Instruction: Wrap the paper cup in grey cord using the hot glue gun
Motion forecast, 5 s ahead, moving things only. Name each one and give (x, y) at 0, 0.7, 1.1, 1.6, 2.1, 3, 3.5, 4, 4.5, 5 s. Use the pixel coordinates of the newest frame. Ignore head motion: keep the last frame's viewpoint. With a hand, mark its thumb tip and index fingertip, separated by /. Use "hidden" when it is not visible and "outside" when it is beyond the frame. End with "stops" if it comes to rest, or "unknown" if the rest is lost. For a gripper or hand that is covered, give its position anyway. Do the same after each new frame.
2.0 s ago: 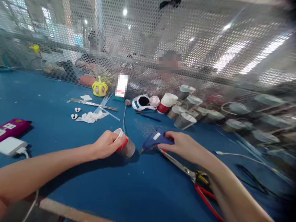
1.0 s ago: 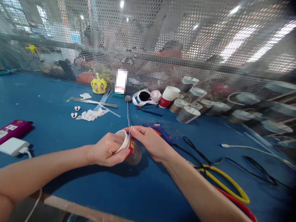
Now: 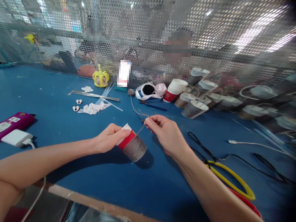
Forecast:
red and white paper cup wrapped in grey cord: (132, 144) (133, 145) (133, 145) (134, 146) (135, 133) (132, 140) (130, 142) (127, 132) (124, 126) (121, 121)
blue hot glue gun: (162, 123) (162, 123) (162, 123) (162, 123) (162, 123) (162, 123) (162, 123) (162, 124) (161, 112) (153, 126)
grey cord: (145, 120) (138, 121) (137, 122) (134, 122) (129, 109) stops
left hand: (132, 132)/(128, 145) (128, 134)/(115, 148) (126, 136)/(114, 148) (127, 138)/(111, 147) (129, 133)/(131, 142) (133, 136)/(125, 144) (132, 136)/(122, 145) (128, 127)/(122, 137) (122, 121)/(114, 128) (119, 117)/(110, 125)
right hand: (146, 118)/(145, 123) (139, 124)/(140, 129) (137, 126)/(137, 131) (133, 129)/(134, 135) (144, 125)/(133, 129) (130, 155)/(128, 128) (121, 155)/(124, 128) (167, 130)/(164, 125) (158, 123)/(160, 124) (144, 130)/(144, 134)

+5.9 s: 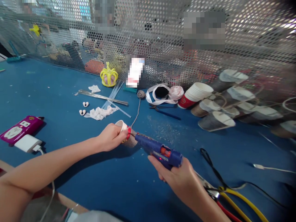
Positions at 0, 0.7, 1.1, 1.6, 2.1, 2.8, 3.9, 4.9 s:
blue hot glue gun: (160, 152) (159, 151) (156, 156) (154, 159) (155, 157) (157, 154) (156, 150) (155, 157)
right hand: (148, 156)/(153, 160) (149, 157)/(150, 156) (148, 162)/(150, 160) (148, 163)/(149, 161) (148, 163)/(150, 161) (149, 160)/(151, 158) (147, 154)/(150, 154) (147, 162)/(150, 162)

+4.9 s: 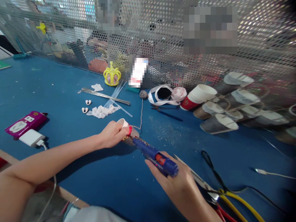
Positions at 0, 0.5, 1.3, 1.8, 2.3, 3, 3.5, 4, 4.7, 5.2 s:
red and white paper cup wrapped in grey cord: (129, 132) (129, 132) (129, 134) (128, 132) (129, 132) (128, 133) (129, 132) (132, 131) (134, 139) (133, 140)
blue hot glue gun: (156, 157) (159, 155) (161, 147) (158, 155) (154, 160) (162, 153) (203, 133) (184, 131) (186, 134) (186, 134)
grey cord: (142, 117) (142, 117) (142, 117) (142, 117) (142, 117) (142, 117) (142, 117) (142, 117) (146, 115) (153, 117)
left hand: (128, 128)/(119, 138) (129, 128)/(120, 139) (127, 130)/(122, 141) (128, 128)/(121, 140) (127, 128)/(117, 136) (127, 128)/(119, 138) (126, 127)/(116, 134) (130, 126)/(117, 131) (131, 132)/(119, 139) (130, 132)/(125, 141)
right hand: (148, 161)/(151, 162) (149, 159)/(150, 160) (149, 153)/(156, 162) (147, 160)/(149, 160) (147, 162)/(148, 164) (151, 157)/(153, 164) (193, 135)/(195, 143) (182, 129)/(184, 136) (138, 125)/(135, 126) (147, 122)/(147, 127)

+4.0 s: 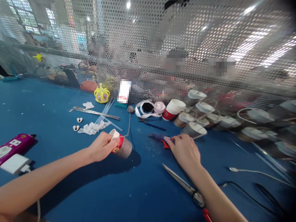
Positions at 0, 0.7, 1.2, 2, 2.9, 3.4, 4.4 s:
red and white paper cup wrapped in grey cord: (121, 144) (121, 150) (119, 152) (121, 154) (121, 154) (128, 149) (126, 155)
grey cord: (129, 126) (130, 128) (134, 130) (128, 133) (126, 131) (131, 118) (131, 118)
left hand: (118, 139)/(107, 146) (120, 145)/(109, 153) (119, 145)/(115, 154) (119, 150)/(110, 158) (119, 150)/(110, 159) (125, 140)/(124, 148) (128, 150)/(123, 159)
right hand: (164, 138)/(166, 144) (125, 137)/(123, 139) (132, 134)/(132, 139) (127, 137)/(129, 144) (126, 137)/(127, 146) (130, 155)/(133, 140) (133, 158)/(136, 148)

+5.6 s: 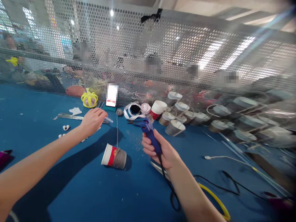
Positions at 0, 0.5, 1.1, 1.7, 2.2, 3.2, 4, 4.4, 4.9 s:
blue hot glue gun: (148, 129) (145, 128) (147, 130) (149, 133) (145, 133) (143, 136) (139, 138) (146, 133) (143, 138)
translucent glue stick: (104, 117) (113, 144) (114, 153) (113, 152) (113, 156) (135, 159) (122, 160) (211, 147) (217, 158)
left hand: (105, 118)/(106, 117) (127, 133)/(127, 141) (131, 140)/(130, 150) (130, 143)/(124, 148) (131, 143)/(127, 150) (126, 140)/(123, 146) (134, 143)/(130, 147) (133, 147)/(133, 152) (152, 153)/(145, 155)
right hand: (152, 129)/(144, 136) (150, 129)/(142, 137) (146, 137)/(142, 144) (142, 143)/(143, 153) (141, 142)/(142, 153) (144, 139)/(138, 149) (136, 146)/(135, 154) (149, 140)/(148, 157) (151, 153)/(140, 174)

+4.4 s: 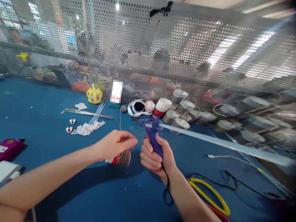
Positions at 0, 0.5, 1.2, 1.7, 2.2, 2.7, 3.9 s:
red and white paper cup wrapped in grey cord: (119, 158) (119, 158) (119, 158) (119, 158) (120, 153) (123, 154) (115, 152)
blue hot glue gun: (152, 128) (148, 133) (142, 130) (161, 134) (148, 144) (143, 146) (144, 155)
translucent glue stick: (217, 142) (223, 152) (188, 137) (211, 152) (192, 164) (184, 167) (201, 174)
left hand: (138, 141)/(138, 146) (157, 147)/(150, 149) (151, 146)/(145, 145) (120, 143)/(120, 134) (123, 162)/(117, 152) (125, 148)/(123, 150) (117, 139)/(115, 149)
right hand: (154, 135)/(153, 151) (156, 146)/(144, 166) (142, 139)/(139, 147) (153, 140)/(148, 141) (141, 150)/(138, 149) (136, 151)/(132, 147) (134, 162)/(138, 167)

